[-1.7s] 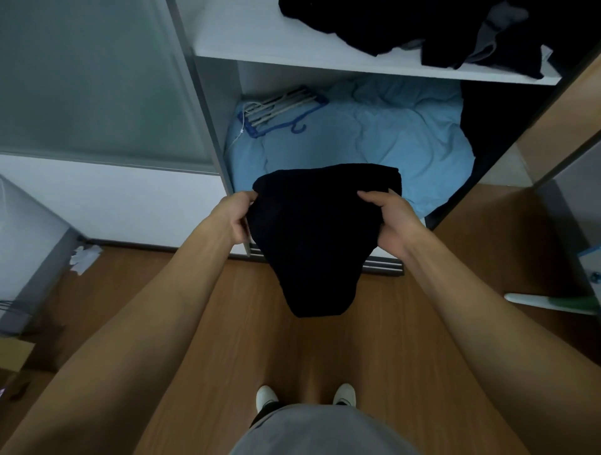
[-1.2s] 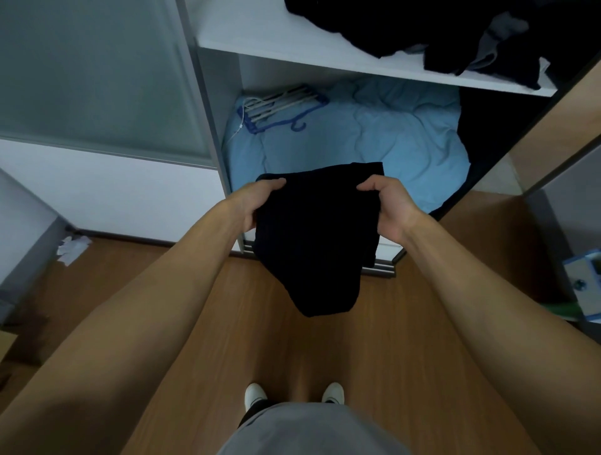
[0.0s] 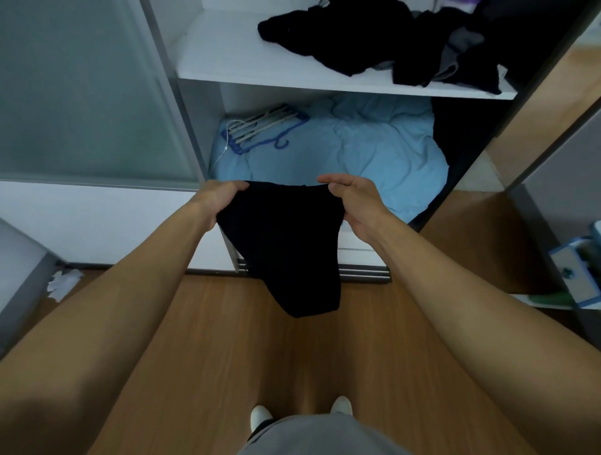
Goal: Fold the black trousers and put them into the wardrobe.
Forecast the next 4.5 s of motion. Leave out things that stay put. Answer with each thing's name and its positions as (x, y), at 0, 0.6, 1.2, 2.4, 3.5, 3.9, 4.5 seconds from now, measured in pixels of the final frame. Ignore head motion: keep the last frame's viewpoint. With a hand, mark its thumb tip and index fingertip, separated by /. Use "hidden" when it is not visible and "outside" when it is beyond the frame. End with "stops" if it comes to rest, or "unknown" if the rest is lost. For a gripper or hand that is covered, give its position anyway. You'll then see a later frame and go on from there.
black trousers: (291, 242) (322, 246) (296, 244) (312, 261) (290, 241) (307, 232) (313, 234)
left hand: (248, 183)/(243, 191) (281, 210)/(277, 190) (266, 191)/(260, 194) (266, 224)/(268, 220) (268, 222)/(260, 202) (283, 188)/(286, 186) (282, 244)/(284, 231)
right hand: (333, 191)/(319, 181) (346, 183)/(334, 167) (327, 214)/(328, 193) (326, 217)/(327, 197) (319, 197)/(319, 199) (342, 193)/(339, 188) (335, 180)/(316, 192)

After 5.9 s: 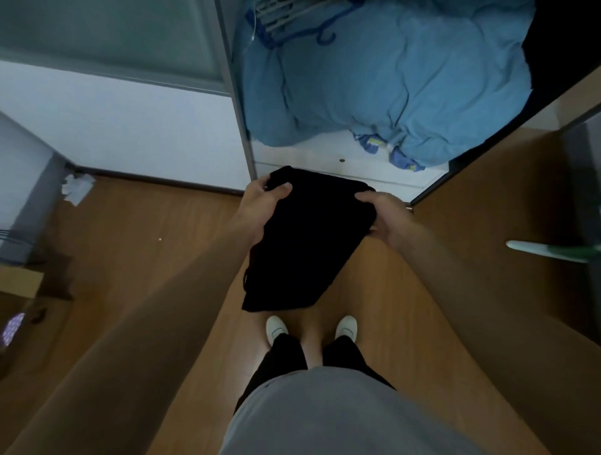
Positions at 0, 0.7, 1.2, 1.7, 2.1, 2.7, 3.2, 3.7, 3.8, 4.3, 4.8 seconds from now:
black trousers: (305, 239) (293, 165) (378, 80) outside outside outside outside outside stops
left hand: (289, 187)/(288, 181) (283, 125)/(274, 96) (324, 23)/(310, 2) outside outside outside outside outside outside outside outside
right hand: (352, 198)/(357, 195) (328, 147)/(337, 139) outside outside outside outside outside outside outside outside outside

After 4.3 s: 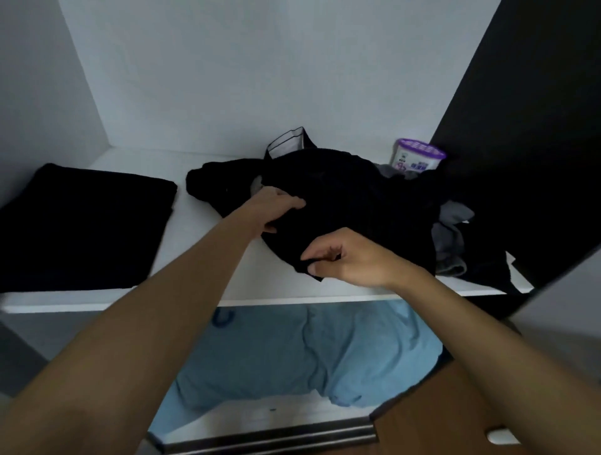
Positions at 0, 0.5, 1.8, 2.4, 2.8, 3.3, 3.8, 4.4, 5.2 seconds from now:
black trousers with white waistband lining: (319, 202) (320, 206) (284, 224) (315, 346) outside outside outside outside (278, 428)
left hand: (306, 201)/(297, 199) (334, 228)/(343, 236) (264, 262)/(269, 264) outside outside outside outside outside outside/(85, 445)
right hand: (310, 267)/(300, 264) (397, 232)/(387, 226) (356, 213)/(372, 189) (367, 331)/(354, 307) outside outside outside outside outside

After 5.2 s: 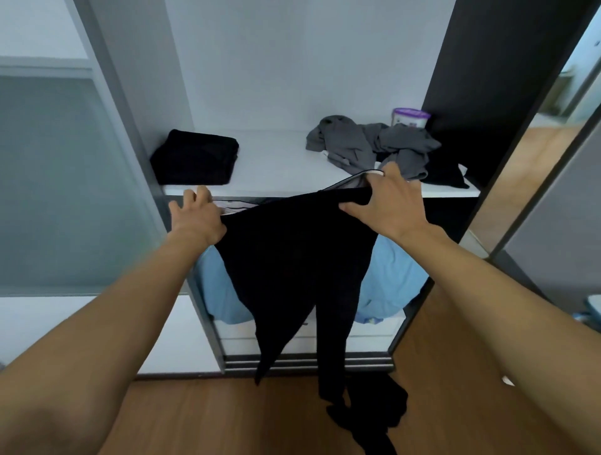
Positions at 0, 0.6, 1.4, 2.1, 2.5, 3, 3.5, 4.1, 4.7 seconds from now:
black trousers with white waistband lining: (300, 253) (342, 268) (331, 264) (313, 297) (292, 285) (295, 276) (295, 301) (288, 265) (340, 279)
left hand: (217, 225)/(218, 215) (330, 225)/(324, 240) (310, 205)/(295, 214) (278, 220)/(283, 217) (281, 199)/(285, 190) (263, 197)/(262, 200) (280, 197)/(277, 203) (261, 173)/(261, 175) (312, 230)/(308, 221)
right hand: (341, 203)/(367, 194) (351, 177)/(368, 167) (365, 181)/(387, 182) (346, 239)/(363, 249) (301, 277)/(340, 264) (351, 200)/(356, 202) (314, 260)/(322, 230) (322, 209)/(321, 203) (370, 176)/(359, 186)

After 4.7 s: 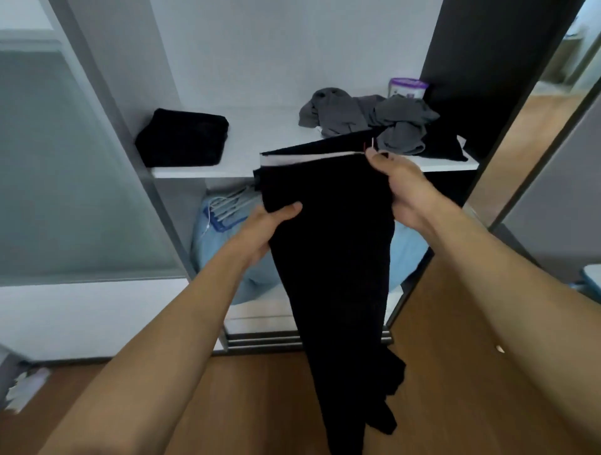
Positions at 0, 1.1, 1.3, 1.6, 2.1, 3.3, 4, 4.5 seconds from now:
black trousers with white waistband lining: (333, 258) (319, 280) (327, 297) (330, 311) (332, 302) (307, 310) (304, 309) (328, 315)
left hand: (303, 209)/(300, 200) (289, 212)/(303, 226) (305, 249)/(315, 254) (312, 226)/(322, 239) (295, 253)/(304, 256) (267, 249)/(280, 257) (283, 270)/(290, 240) (300, 270)/(280, 268)
right hand: (362, 150)/(351, 161) (355, 250)/(347, 244) (359, 241)/(350, 245) (360, 266)/(353, 266) (370, 250)/(358, 258) (351, 255)/(339, 264) (345, 298)/(349, 269) (357, 265)/(358, 263)

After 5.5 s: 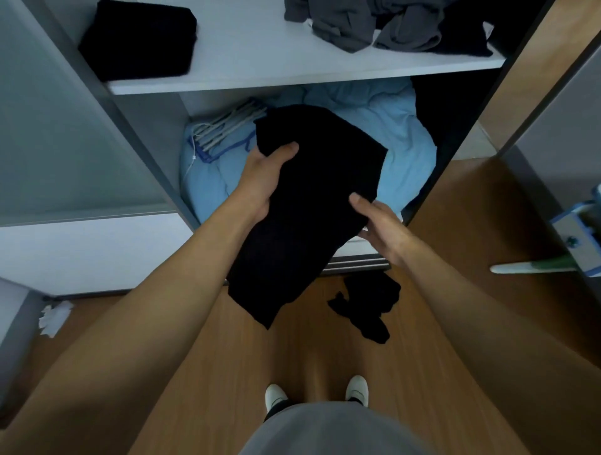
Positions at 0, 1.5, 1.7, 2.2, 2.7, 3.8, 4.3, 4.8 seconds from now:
black trousers with white waistband lining: (305, 206) (269, 247) (260, 245) (181, 206) (140, 4) (141, 25) (130, 11) (117, 4)
left hand: (297, 145)/(294, 140) (237, 207)/(204, 183) (238, 238)/(222, 184) (165, 162)/(169, 157) outside (96, 2)/outside (131, 14)/(128, 15) (175, 36)/(174, 23)
right hand: (347, 198)/(338, 198) (308, 218)/(315, 182) (299, 216)/(298, 165) (252, 169)/(253, 165) outside outside (142, 6)/(150, 6) (221, 34)/(212, 33)

